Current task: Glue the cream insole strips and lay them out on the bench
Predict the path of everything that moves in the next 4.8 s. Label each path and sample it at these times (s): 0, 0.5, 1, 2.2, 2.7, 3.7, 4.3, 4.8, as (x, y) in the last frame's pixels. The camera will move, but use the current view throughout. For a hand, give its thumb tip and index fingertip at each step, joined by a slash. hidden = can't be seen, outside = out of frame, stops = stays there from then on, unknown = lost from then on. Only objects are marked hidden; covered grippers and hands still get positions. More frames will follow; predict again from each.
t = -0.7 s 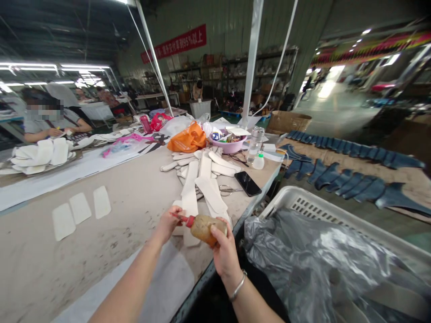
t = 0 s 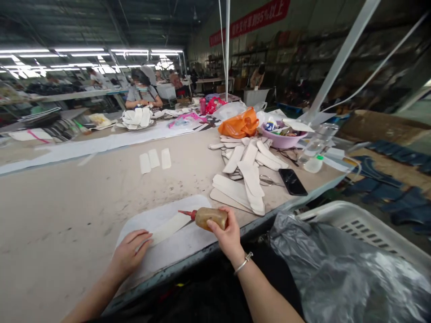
glue bottle with red nozzle: (210, 218) (172, 239) (178, 234) (166, 243) (178, 244) (181, 239) (217, 217) (223, 212)
cream insole strip: (165, 231) (173, 223) (173, 223) (171, 225) (172, 226) (173, 225) (173, 226) (163, 195)
left hand: (150, 240)/(152, 235) (150, 250)/(153, 247) (149, 250)/(154, 247) (149, 249)/(153, 247) (149, 250)/(153, 248) (150, 251)/(153, 248) (151, 249)/(154, 246) (147, 221)/(148, 225)
right hand: (210, 221)/(219, 210) (172, 248)/(174, 232) (181, 242)/(178, 229) (167, 250)/(169, 235) (178, 252)/(180, 237) (185, 246)/(183, 233) (217, 221)/(220, 212) (225, 215)/(233, 207)

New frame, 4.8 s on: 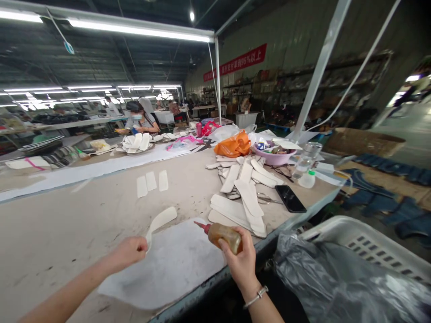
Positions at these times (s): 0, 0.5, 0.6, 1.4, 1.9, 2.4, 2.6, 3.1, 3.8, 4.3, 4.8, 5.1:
glue bottle with red nozzle: (223, 237) (230, 228) (230, 226) (227, 227) (228, 225) (228, 225) (229, 225) (233, 224) (234, 225) (200, 255) (171, 285) (186, 274)
cream insole strip: (160, 221) (167, 160) (170, 155) (184, 184) (177, 175) (173, 175) stops
cream insole strip: (230, 208) (230, 208) (230, 208) (230, 208) (230, 208) (230, 208) (230, 208) (230, 208) (214, 208) (172, 269) (181, 261) (178, 263)
left hand: (141, 252)/(142, 257) (158, 152)/(152, 154) (162, 152)/(155, 153) (186, 198)/(186, 199) (181, 185)/(181, 184) (180, 184)/(180, 185) (180, 184)/(179, 183) (211, 197)/(209, 196) (198, 207)/(193, 206) (140, 296)/(145, 283) (138, 302)/(151, 292) (139, 302)/(150, 293)
right hand: (224, 240)/(233, 230) (231, 228)/(240, 222) (232, 227)/(240, 221) (230, 226)/(237, 223) (233, 223)/(237, 222) unknown

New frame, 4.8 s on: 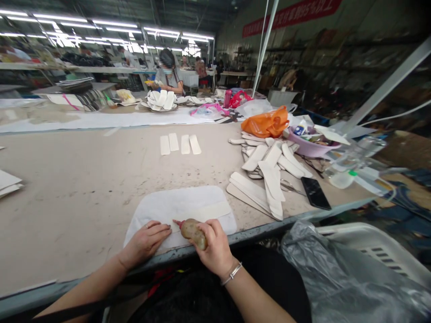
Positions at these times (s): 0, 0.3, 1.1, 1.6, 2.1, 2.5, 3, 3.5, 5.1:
glue bottle with red nozzle: (193, 232) (206, 227) (242, 221) (231, 231) (215, 238) (185, 241) (191, 246) (224, 238) (238, 228)
cream insole strip: (198, 217) (195, 218) (196, 218) (186, 215) (182, 223) (185, 218) (191, 219) (194, 218) (196, 218)
left hand: (162, 236)/(171, 232) (162, 236)/(171, 233) (163, 236)/(171, 233) (162, 237)/(171, 234) (161, 238)/(169, 236) (161, 238)/(171, 234) (161, 237)/(172, 233) (162, 238)/(170, 234) (170, 230)/(169, 236)
right hand: (194, 241)/(196, 226) (210, 235)/(210, 221) (241, 223)/(248, 215) (230, 233)/(240, 224) (212, 243)/(228, 236) (188, 245)/(192, 234) (193, 251)/(198, 239) (226, 242)/(232, 233) (238, 233)/(244, 224)

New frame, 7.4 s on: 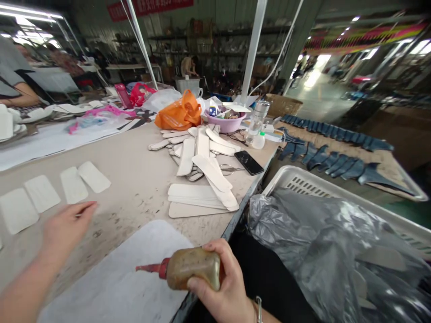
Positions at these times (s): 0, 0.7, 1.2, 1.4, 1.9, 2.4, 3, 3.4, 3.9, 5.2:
glue bottle with red nozzle: (191, 268) (222, 261) (203, 284) outside outside (181, 319) outside outside outside (207, 280)
cream insole strip: (193, 194) (195, 195) (134, 287) outside (135, 317) outside outside (131, 321) outside (131, 320)
right hand: (196, 279)/(206, 254) (226, 267)/(234, 240) (206, 293)/(216, 259) outside/(189, 296) outside (188, 322)/(187, 305) outside outside outside (206, 287)/(214, 269)

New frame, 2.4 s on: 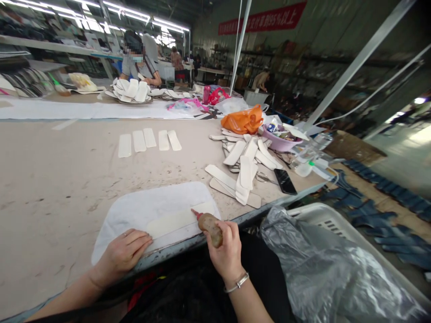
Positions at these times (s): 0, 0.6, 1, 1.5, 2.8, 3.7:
glue bottle with red nozzle: (209, 228) (198, 235) (175, 243) (210, 236) (230, 220) (230, 224)
cream insole strip: (178, 220) (175, 220) (176, 219) (178, 221) (179, 219) (165, 211)
left hand: (146, 242)/(152, 240) (147, 242)/(152, 240) (147, 242)/(152, 240) (147, 243)/(152, 241) (147, 242)/(152, 241) (130, 221)/(131, 223)
right hand: (211, 233)/(216, 223) (200, 240)/(206, 228) (177, 253)/(181, 237) (212, 242)/(215, 230) (228, 223)/(237, 217) (229, 224)/(238, 218)

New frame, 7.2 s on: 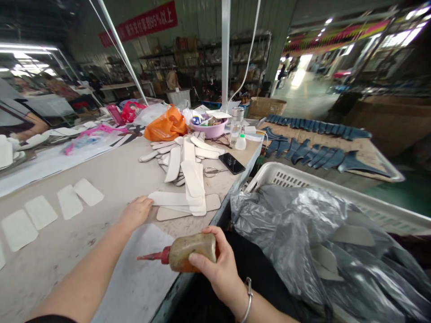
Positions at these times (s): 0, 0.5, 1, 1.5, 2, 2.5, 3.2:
glue bottle with red nozzle: (191, 252) (192, 255) (153, 318) outside (165, 300) (182, 279) outside
cream insole strip: (170, 199) (149, 225) (126, 314) (129, 309) (125, 315) outside (124, 319)
left hand: (150, 205)/(154, 203) (116, 249)/(116, 248) outside outside outside outside outside
right hand: (192, 260)/(203, 236) (194, 262)/(205, 237) outside/(164, 294) outside (170, 302)/(171, 286) (185, 281)/(190, 264) outside

